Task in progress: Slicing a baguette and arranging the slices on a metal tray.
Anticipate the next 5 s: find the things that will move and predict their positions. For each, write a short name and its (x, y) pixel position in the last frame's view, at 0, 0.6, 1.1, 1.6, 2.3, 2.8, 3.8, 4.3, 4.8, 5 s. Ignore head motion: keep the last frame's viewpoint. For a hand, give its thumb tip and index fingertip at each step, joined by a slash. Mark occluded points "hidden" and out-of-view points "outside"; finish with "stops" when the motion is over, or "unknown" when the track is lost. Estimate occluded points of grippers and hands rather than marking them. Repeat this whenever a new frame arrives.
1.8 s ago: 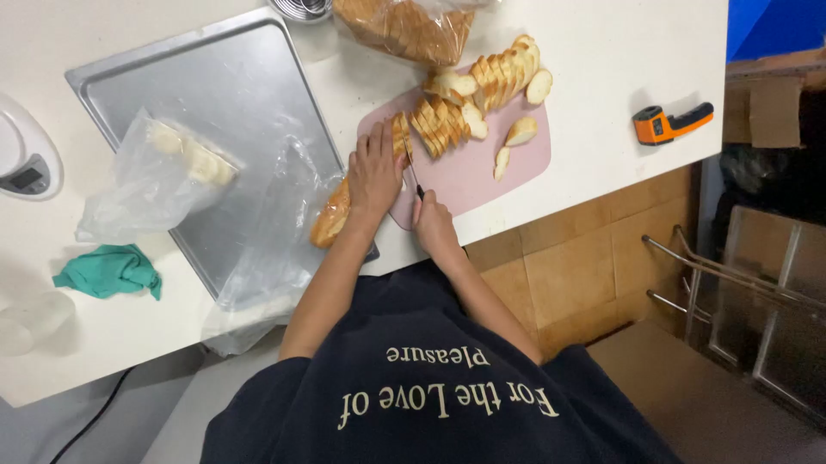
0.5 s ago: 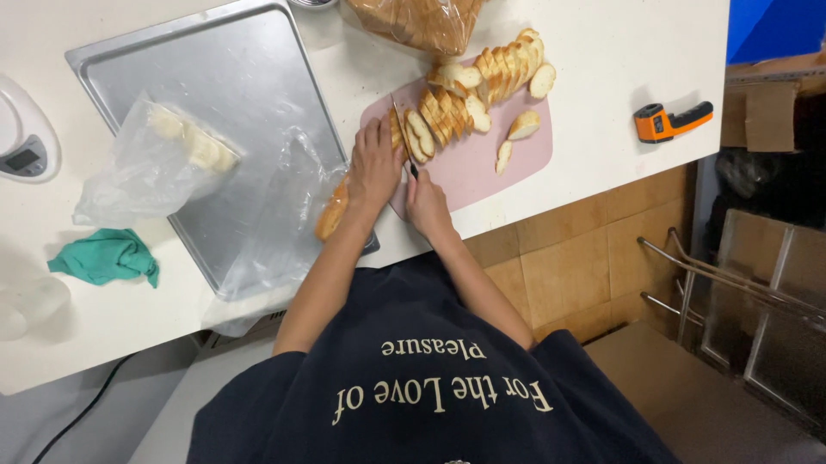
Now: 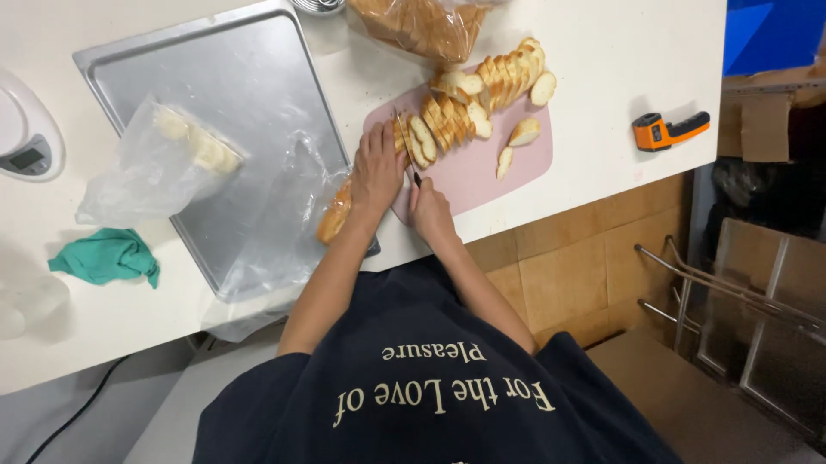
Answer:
black-handled knife: (413, 168) (433, 190) (427, 181) (421, 173) (422, 188) (439, 209) (415, 171) (421, 193) (425, 189) (421, 185)
baguette: (354, 191) (356, 187) (368, 181) (366, 185) stops
right hand: (413, 184)/(421, 187) (435, 213)/(442, 218) (426, 197)/(433, 203) (421, 192)/(429, 194) (423, 206)/(431, 212) (439, 227)/(444, 226) (414, 189)/(423, 190) (422, 213)/(432, 216) (425, 206)/(432, 210) (420, 201)/(428, 205)

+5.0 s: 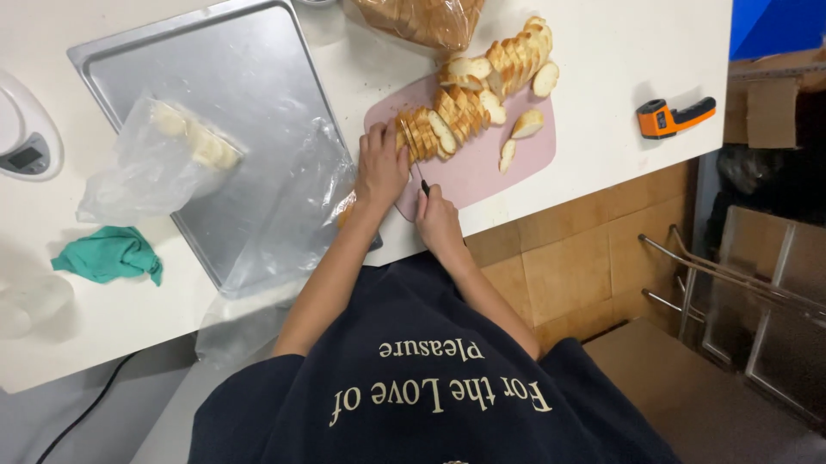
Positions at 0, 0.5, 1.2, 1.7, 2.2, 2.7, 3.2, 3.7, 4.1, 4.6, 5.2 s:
black-handled knife: (421, 175) (418, 176) (424, 198) (452, 199) (457, 199) (432, 180) (441, 198) (432, 194) stops
baguette: (368, 179) (365, 179) (370, 184) (374, 177) (365, 174) (379, 185) (351, 193) stops
baguette slice: hidden hidden hidden hidden hidden (409, 131) (404, 125) (405, 121) (399, 130) (394, 135) (393, 143)
left hand: (405, 150)/(392, 118) (403, 145)/(389, 115) (403, 146)/(389, 119) (406, 131)/(388, 116) (397, 154)/(378, 123) (405, 153)/(401, 126) (406, 124)/(392, 125) (404, 120)/(398, 106) (395, 127)/(394, 111) (382, 134)/(382, 120) (380, 134)/(384, 132)
right hand: (421, 192)/(429, 196) (420, 192)/(427, 194) (425, 214)/(435, 218) (464, 218)/(469, 204) (469, 215)/(469, 199) (432, 195)/(436, 187) (457, 211)/(462, 196) (439, 145)/(444, 133) (411, 133)/(410, 128) (413, 129)/(410, 125) (408, 126)/(405, 126)

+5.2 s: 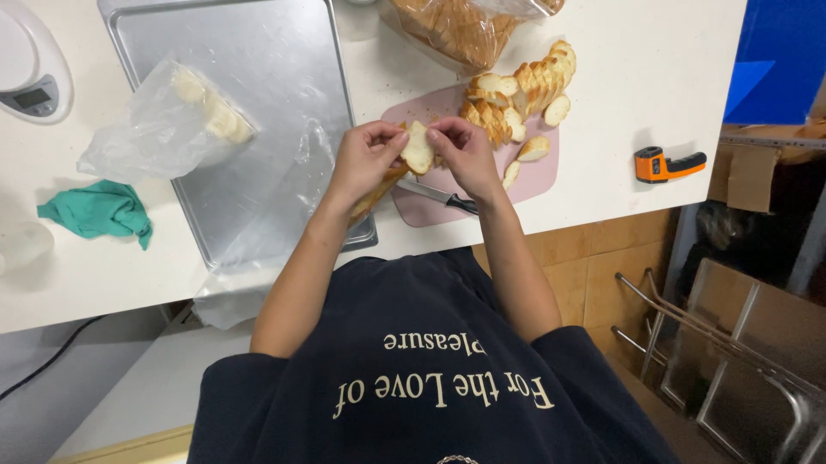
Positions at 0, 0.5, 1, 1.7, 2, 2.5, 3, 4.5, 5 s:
baguette slice: (416, 147) (409, 133) (310, 40) stops
baguette slice: hidden hidden hidden (438, 145) (453, 151) (452, 144) (448, 144) (271, 45) (271, 45)
left hand: (405, 137)/(407, 136) (396, 130)/(397, 126) (298, 33)/(297, 36) (431, 147)/(428, 134) (441, 148)/(436, 139) (439, 140)/(441, 138) (437, 135)/(440, 134) (418, 143)/(418, 136) (439, 145)/(433, 133)
right hand: (432, 133)/(428, 133) (425, 141)/(425, 132) (471, 146)/(474, 140) (442, 163)/(456, 154) (455, 163)/(459, 160) (464, 145)/(459, 141) (462, 135)/(456, 134) (441, 149)/(447, 132) (455, 143)/(458, 140)

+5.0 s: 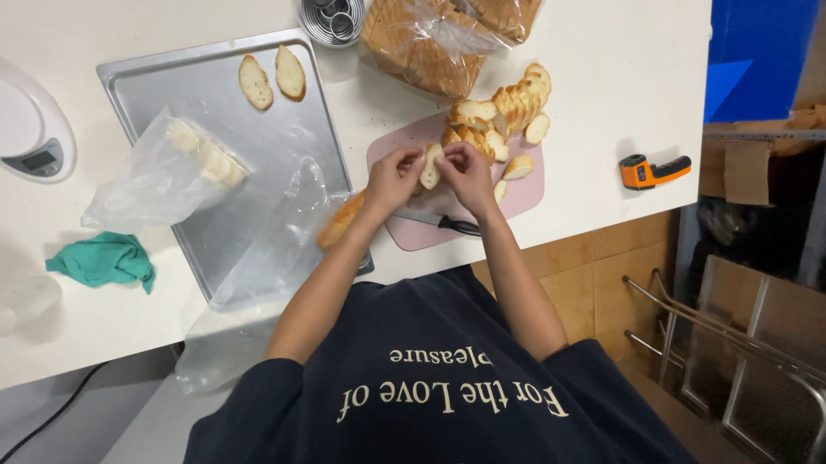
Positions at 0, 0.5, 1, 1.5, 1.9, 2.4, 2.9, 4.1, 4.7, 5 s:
baguette slice: (430, 165) (423, 148) (387, 131) (227, 84) stops
baguette slice: hidden hidden hidden (438, 160) (437, 159) (438, 168) (430, 160) (427, 163) (416, 157) (225, 80)
left hand: (424, 161)/(417, 149) (416, 140)/(414, 141) (375, 126)/(376, 124) (213, 74)/(200, 75) (403, 156)/(401, 156) (430, 161)/(432, 155) (422, 152)/(419, 154) (417, 144)/(414, 149) (409, 141)/(406, 147) (207, 68)/(211, 78)
right hand: (439, 157)/(442, 154) (438, 145)/(435, 144) (432, 149)/(435, 144) (456, 172)/(470, 150) (438, 176)/(448, 153) (444, 169)/(442, 162) (444, 161)/(441, 157) (439, 154)/(436, 151) (436, 148)/(434, 141) (443, 171)/(450, 164)

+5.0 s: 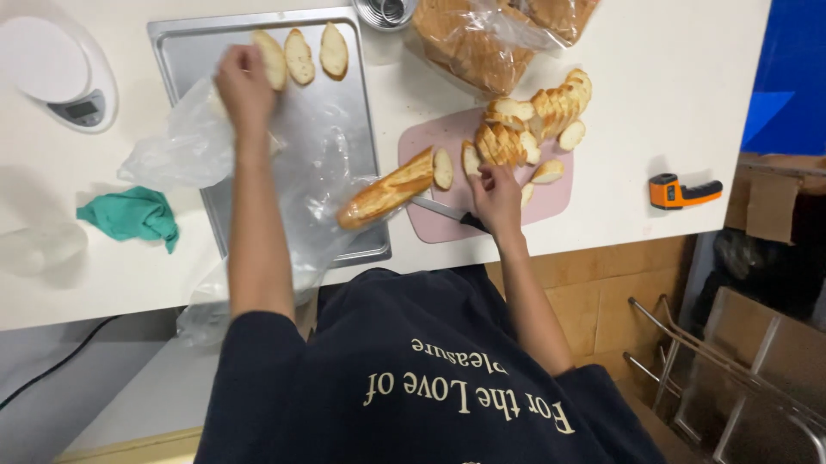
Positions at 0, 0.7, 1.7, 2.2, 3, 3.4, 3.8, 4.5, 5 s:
baguette slice: (268, 59) (245, 60) stops
baguette slice: (443, 168) (442, 168) (457, 163) (363, 109) (351, 105) stops
baguette slice: hidden hidden hidden (462, 160) (464, 161) (465, 161) (463, 165) (454, 147) (322, 110)
left hand: (254, 45)/(255, 56) (394, 140)/(395, 139) (451, 152)/(449, 152) (354, 101)/(352, 100) (458, 158)/(457, 150) (456, 151)/(455, 148) (455, 148)/(452, 149) (447, 149)/(445, 140) (314, 111)/(310, 117)
right hand: (472, 175)/(480, 169) (440, 176)/(451, 152) (472, 161)/(469, 160) (469, 167)/(477, 150) (463, 163)/(463, 158) (477, 153)/(473, 149) (475, 151)/(473, 148) (467, 158)/(463, 156) (515, 136)/(520, 127)

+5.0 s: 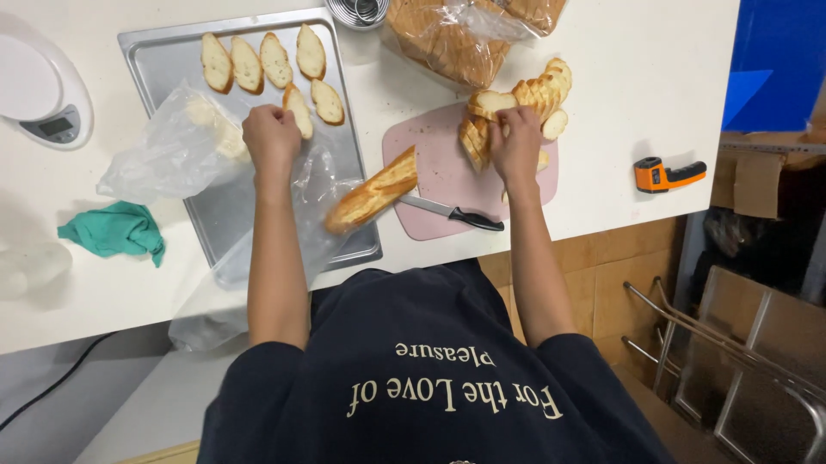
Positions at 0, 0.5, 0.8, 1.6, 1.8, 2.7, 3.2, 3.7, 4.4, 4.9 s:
baguette slice: hidden (450, 133) (441, 139) (307, 110) (269, 115) (276, 125) stops
baguette slice: (496, 102) (496, 102) (496, 102) (496, 102) (488, 102) (456, 143) (439, 145) (341, 148) (345, 156) (345, 156)
baguette slice: hidden hidden hidden hidden hidden hidden (510, 135) (509, 137) (459, 148) (450, 153)
left hand: (290, 112)/(286, 119) (430, 137)/(423, 122) (437, 138)/(437, 134) (305, 107)/(301, 109) (261, 112)/(255, 117) (449, 141)/(449, 137) (427, 140)/(426, 135) (329, 138)/(325, 136) (456, 146)/(453, 142) (440, 146)/(440, 146)
right hand: (494, 124)/(499, 114) (459, 155)/(459, 146) (452, 147)/(450, 139) (495, 127)/(496, 116) (509, 114)/(509, 102) (461, 148)/(459, 146) (451, 146)/(446, 145) (502, 145)/(505, 137) (467, 152)/(466, 148) (465, 145)/(461, 148)

